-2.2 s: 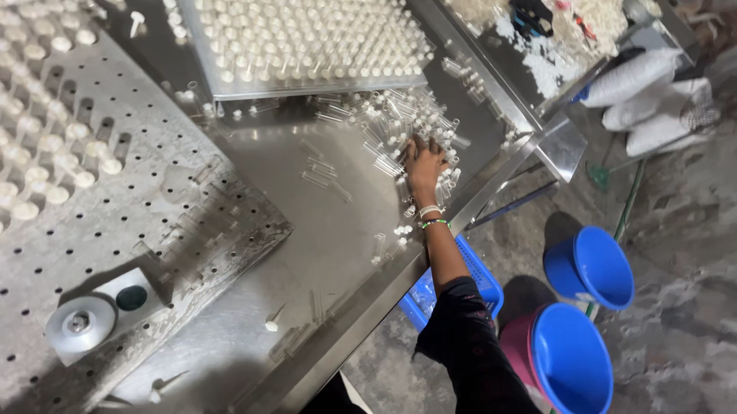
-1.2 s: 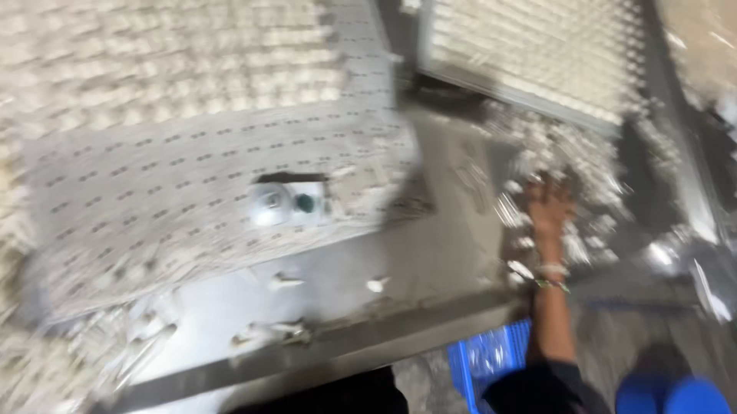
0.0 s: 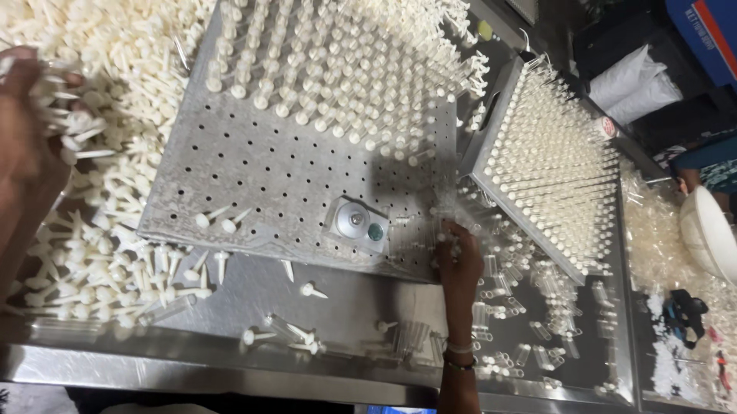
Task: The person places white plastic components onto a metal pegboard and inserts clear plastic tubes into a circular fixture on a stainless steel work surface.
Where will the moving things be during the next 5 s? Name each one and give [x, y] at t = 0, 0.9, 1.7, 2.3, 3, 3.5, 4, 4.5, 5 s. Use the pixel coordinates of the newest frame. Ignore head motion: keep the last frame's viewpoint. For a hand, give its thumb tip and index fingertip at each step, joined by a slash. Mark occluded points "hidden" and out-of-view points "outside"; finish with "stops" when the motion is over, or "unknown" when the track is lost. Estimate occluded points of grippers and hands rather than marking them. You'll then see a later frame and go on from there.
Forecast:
handful of clear plastic tubes: [451, 221] [428, 236] [429, 244] stops
handful of white plastic components: [63, 109] [87, 164] [311, 253] [320, 272] [312, 284] [314, 289] [306, 284] [303, 278] [311, 291]
clear plastic tube: hidden hidden [394, 234] [375, 264] [456, 210] [450, 194] [444, 177] [380, 164] [370, 168]
white plastic component: hidden hidden [333, 247] [344, 266] [440, 202] [424, 177] [426, 174] [363, 161] [349, 167]
left hand: [50, 77]/[58, 77] [59, 150]/[89, 132] [336, 258]/[333, 241] [340, 279]/[341, 263] [330, 248]/[345, 263] [324, 244]/[354, 255] [313, 241]/[342, 250] [314, 234]/[342, 246] [325, 250]/[351, 262]
right hand: [446, 242]/[450, 227] [470, 226]/[464, 209] [393, 244]/[392, 231] [369, 265]/[373, 250] [450, 210]/[450, 205] [429, 180]/[425, 171] [442, 176]/[438, 169] [377, 166]/[376, 158] [370, 169]/[365, 159]

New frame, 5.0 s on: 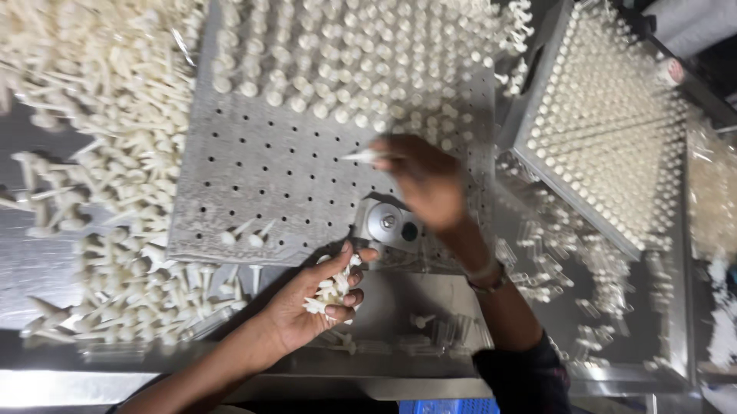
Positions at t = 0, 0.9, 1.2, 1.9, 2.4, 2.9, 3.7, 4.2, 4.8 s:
handful of white plastic components: [332, 292] [321, 292] [320, 294] [315, 283] [325, 291] [327, 292] [323, 285] [301, 283] [313, 290]
clear plastic tube: hidden hidden hidden hidden hidden [406, 230] [367, 245] [208, 110] [201, 105]
white plastic component: hidden hidden hidden hidden hidden [353, 264] [348, 247] [203, 119] [206, 116]
left hand: [343, 248]/[371, 257] [322, 243]/[357, 247] [320, 243]/[356, 253] [319, 234]/[352, 245] [344, 257]/[358, 253] [349, 263]/[353, 285] [342, 255]/[349, 266] [312, 235]/[319, 250] [315, 249]/[337, 250]
right hand: [385, 156]/[379, 146] [453, 182]/[458, 160] [504, 292]/[525, 277] [490, 277]/[497, 261] [496, 256]/[500, 244] [406, 241]/[408, 223] [375, 232]/[370, 224] [256, 129]/[228, 113] [528, 208]/[528, 196]

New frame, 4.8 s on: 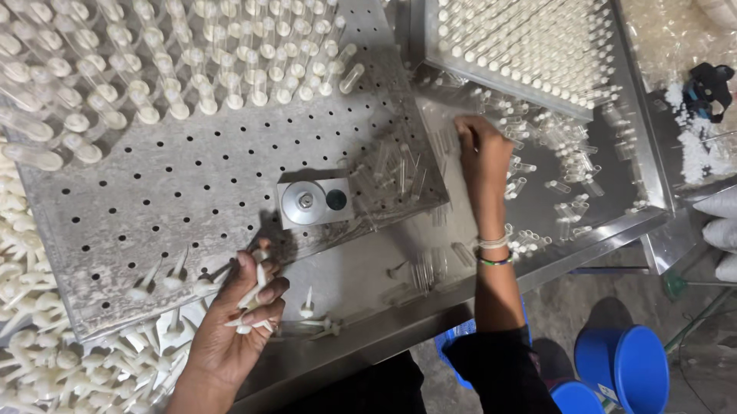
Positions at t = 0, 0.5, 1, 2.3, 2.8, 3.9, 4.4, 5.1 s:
handful of white plastic components: [253, 301] [262, 303] [288, 292] [244, 294] [247, 288] [249, 286] [250, 290] [277, 298]
clear plastic tube: hidden [446, 138] [329, 205] [175, 152] [113, 141] stops
white plastic component: hidden hidden [292, 262] [155, 160] [125, 149] stops
white plastic component: hidden hidden hidden hidden hidden hidden [259, 250] [278, 262]
left hand: [238, 260]/[267, 248] [256, 250]/[287, 243] [292, 273]/[294, 260] [244, 255]/[254, 243] [245, 259]/[260, 229] [250, 255]/[269, 233] [240, 250]/[270, 238] [287, 269]/[296, 251]
right hand: [459, 126]/[455, 113] [434, 140]/[440, 129] [336, 217]/[329, 199] [179, 159]/[157, 152] [226, 168]/[175, 156] [342, 202]/[314, 191] [444, 148]/[442, 139] [365, 211]/[365, 197]

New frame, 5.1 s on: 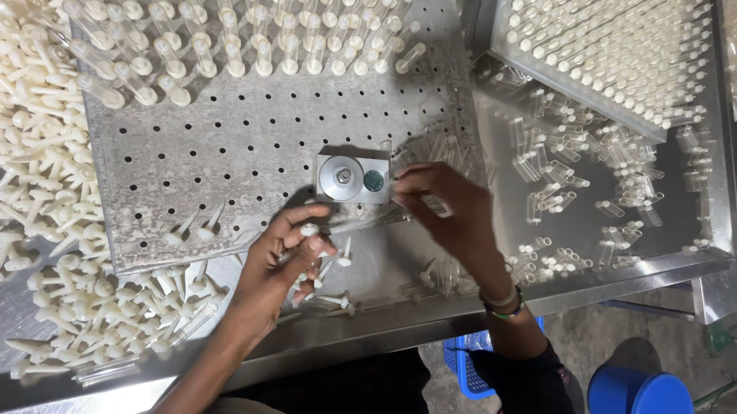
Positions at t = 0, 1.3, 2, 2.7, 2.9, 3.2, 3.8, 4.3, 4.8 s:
handful of white plastic components: [302, 267] [285, 274] [285, 261] [292, 270] [283, 255] [301, 265] [296, 265] [292, 264] [297, 276]
clear plastic tube: [403, 187] [347, 129] [210, 87] stops
white plastic component: [309, 231] [323, 131] [215, 97] stops
clear plastic tube: hidden hidden hidden [459, 122] [392, 178] [374, 183] [346, 230] [268, 101] [248, 86]
white plastic component: hidden hidden [293, 228] [298, 224] [291, 219] [316, 229] [330, 235] [256, 105] [248, 96]
left hand: [316, 240]/[327, 224] [302, 227]/[318, 228] [296, 240]/[310, 215] [303, 225]/[321, 214] [302, 225]/[311, 198] [317, 241]/[323, 229] [321, 249]/[327, 239] [315, 248]/[313, 217] [313, 253]/[318, 251]
right hand: [403, 195]/[405, 180] [341, 142]/[338, 132] [390, 81]/[381, 58] [462, 133]/[464, 121] [391, 186]/[393, 173] [375, 194]/[374, 171] [346, 229]/[346, 219] [271, 107]/[258, 95] [497, 93]/[492, 77]

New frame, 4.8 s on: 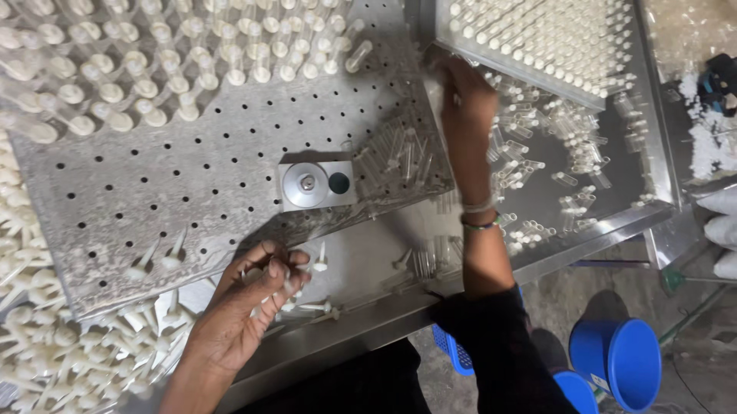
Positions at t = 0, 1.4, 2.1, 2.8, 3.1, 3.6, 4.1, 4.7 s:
handful of white plastic components: [267, 290] [271, 272] [271, 272] [269, 283] [269, 293] [267, 275] [274, 275] [265, 271]
clear plastic tube: hidden [320, 244] [249, 107] [221, 97] stops
white plastic component: hidden [305, 249] [240, 109] [225, 111] stops
clear plastic tube: hidden hidden hidden hidden [464, 174] [380, 189] [350, 188] [329, 208]
white plastic component: hidden hidden hidden hidden hidden [281, 245] [310, 253] [303, 219]
left hand: [281, 265]/[286, 261] [303, 260]/[304, 257] [310, 266]/[312, 250] [281, 248]/[309, 241] [271, 240]/[308, 241] [294, 252]/[304, 233] [308, 260]/[299, 253] [296, 251]/[299, 243]
right hand: [448, 82]/[441, 67] [329, 252]/[326, 237] [253, 114]/[240, 98] [468, 180]/[471, 158] [469, 186]/[469, 166] [403, 193]/[396, 183] [350, 206]/[350, 186] [340, 185]/[323, 187]

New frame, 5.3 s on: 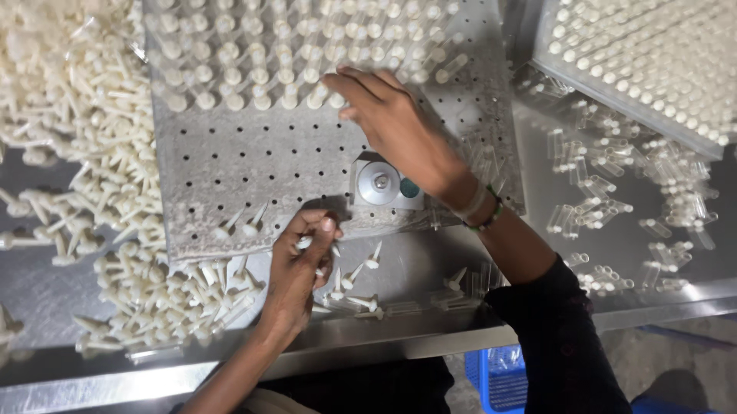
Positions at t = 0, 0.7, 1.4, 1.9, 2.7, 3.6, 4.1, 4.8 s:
handful of white plastic components: hidden hidden [31, 161] [117, 224] [355, 266] [357, 292] [361, 303] [376, 298]
clear plastic tube: [342, 93] [361, 98] stops
white plastic component: [336, 101] [357, 108] stops
clear plastic tube: hidden [573, 161] [567, 166] [468, 199] [396, 247] [387, 99] stops
white plastic component: hidden hidden hidden hidden [374, 249] [383, 106] stops
left hand: [332, 222]/[338, 226] [113, 159]/[60, 148] [43, 140]/[36, 138] [103, 183]/[112, 177] [369, 265]/[373, 248] [360, 273]/[366, 261] [363, 267]/[383, 266] [379, 267]/[397, 261]
right hand: [359, 106]/[341, 85] [582, 173]/[582, 159] [559, 168]/[570, 158] [474, 206]/[472, 195] [408, 250]/[398, 244] [404, 107]/[387, 94] [535, 86]/[533, 77] [479, 193]/[482, 187]

